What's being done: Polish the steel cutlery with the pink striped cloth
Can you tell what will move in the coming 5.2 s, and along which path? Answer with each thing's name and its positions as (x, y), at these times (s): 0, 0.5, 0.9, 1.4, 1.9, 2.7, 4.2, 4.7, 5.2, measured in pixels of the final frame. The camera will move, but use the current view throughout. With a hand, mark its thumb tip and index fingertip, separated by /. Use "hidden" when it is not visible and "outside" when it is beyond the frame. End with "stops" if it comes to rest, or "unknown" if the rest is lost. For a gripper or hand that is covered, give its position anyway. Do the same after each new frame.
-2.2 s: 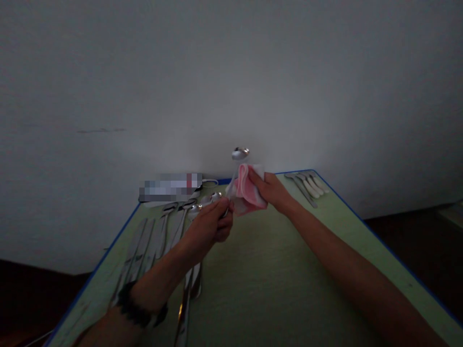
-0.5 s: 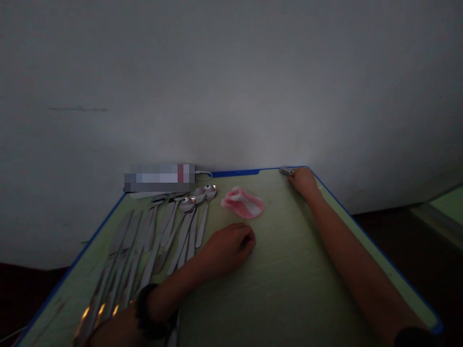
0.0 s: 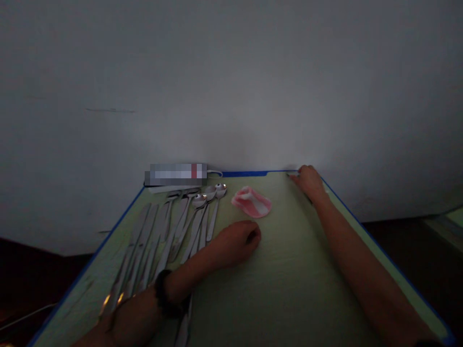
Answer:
pink striped cloth: (252, 201) (240, 196) (239, 191) (238, 190) (238, 191) (238, 189) (257, 192) (263, 194) (264, 202)
steel spoon: (296, 174) (305, 187) stops
steel spoon: hidden hidden hidden hidden hidden hidden hidden (228, 196) (235, 204)
left hand: (258, 237)/(258, 243) (207, 217)/(209, 215) (199, 226)/(196, 220) (195, 219)/(194, 211) (204, 226)/(199, 223) (200, 227)/(198, 229) unknown
right hand: (292, 176)/(298, 173) (227, 210)/(231, 199) (230, 208)/(230, 190) (230, 207)/(228, 194) (232, 203)/(225, 199) (232, 205)/(227, 200) (275, 185)/(269, 188) (277, 182)/(273, 186) (267, 189)/(263, 196)

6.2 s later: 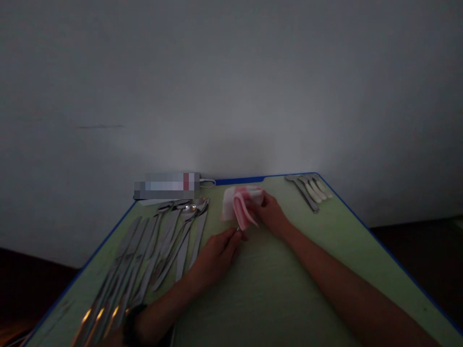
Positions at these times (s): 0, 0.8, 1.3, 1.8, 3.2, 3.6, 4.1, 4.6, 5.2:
steel spoon: (238, 228) (239, 227) (235, 220) (237, 221) (247, 226) (247, 227) stops
left hand: (241, 233)/(246, 242) (242, 231)/(244, 247) (237, 226)/(241, 240) (239, 228)/(242, 242) (241, 249)/(245, 219) (242, 248)/(242, 215) (245, 247)/(242, 215) (246, 243)/(249, 219) (243, 238)/(252, 228)
right hand: (248, 203)/(248, 198) (246, 202)/(244, 200) (256, 197)/(253, 194) unknown

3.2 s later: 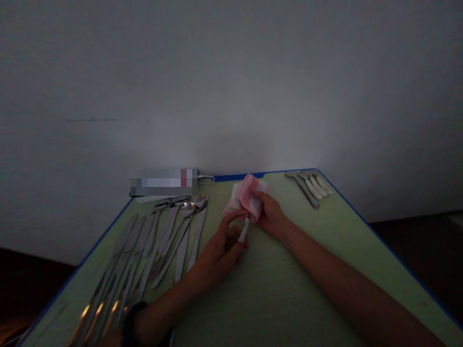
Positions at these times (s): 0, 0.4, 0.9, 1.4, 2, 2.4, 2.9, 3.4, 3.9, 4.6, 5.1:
left hand: (241, 245)/(245, 216) (242, 245)/(242, 211) (244, 243)/(241, 211) (245, 240)/(248, 216) (243, 235)/(251, 224) (245, 237)/(247, 216) (245, 239)/(246, 214) (245, 242)/(243, 212) (245, 242)/(242, 212) (246, 243)/(246, 216) (246, 244)/(247, 218)
right hand: (252, 191)/(250, 190) (254, 190)/(249, 190) (252, 190)/(245, 191) (260, 186)/(248, 189) (255, 190)/(250, 187) (247, 199)/(245, 195) (260, 184)/(246, 186) (251, 197)/(246, 192) (249, 200)/(245, 193) (248, 196)/(243, 194) (247, 196)/(242, 195)

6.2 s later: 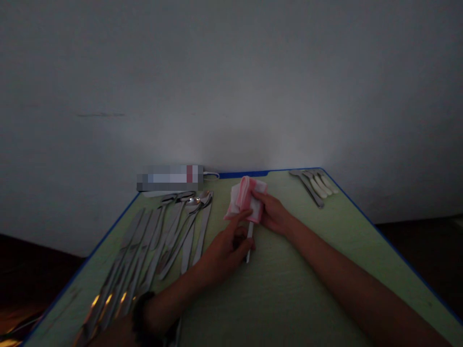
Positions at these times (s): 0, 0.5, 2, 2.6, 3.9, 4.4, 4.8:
left hand: (251, 240)/(252, 215) (251, 239)/(249, 212) (251, 240)/(249, 213) (251, 238)/(245, 207) stops

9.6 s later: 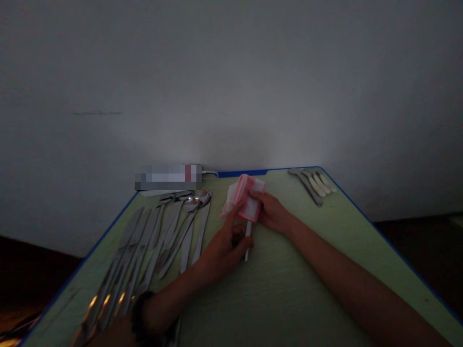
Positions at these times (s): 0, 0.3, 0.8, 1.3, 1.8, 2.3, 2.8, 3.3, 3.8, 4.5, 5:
right hand: (249, 192)/(245, 191) (249, 192)/(245, 191) (249, 192)/(245, 191) (250, 190)/(245, 190) (251, 189)/(245, 190) (250, 189)/(245, 190) (250, 190)/(246, 191) (250, 191)/(246, 192) (250, 191)/(246, 192) (249, 191)/(246, 192) (245, 202)/(244, 197)

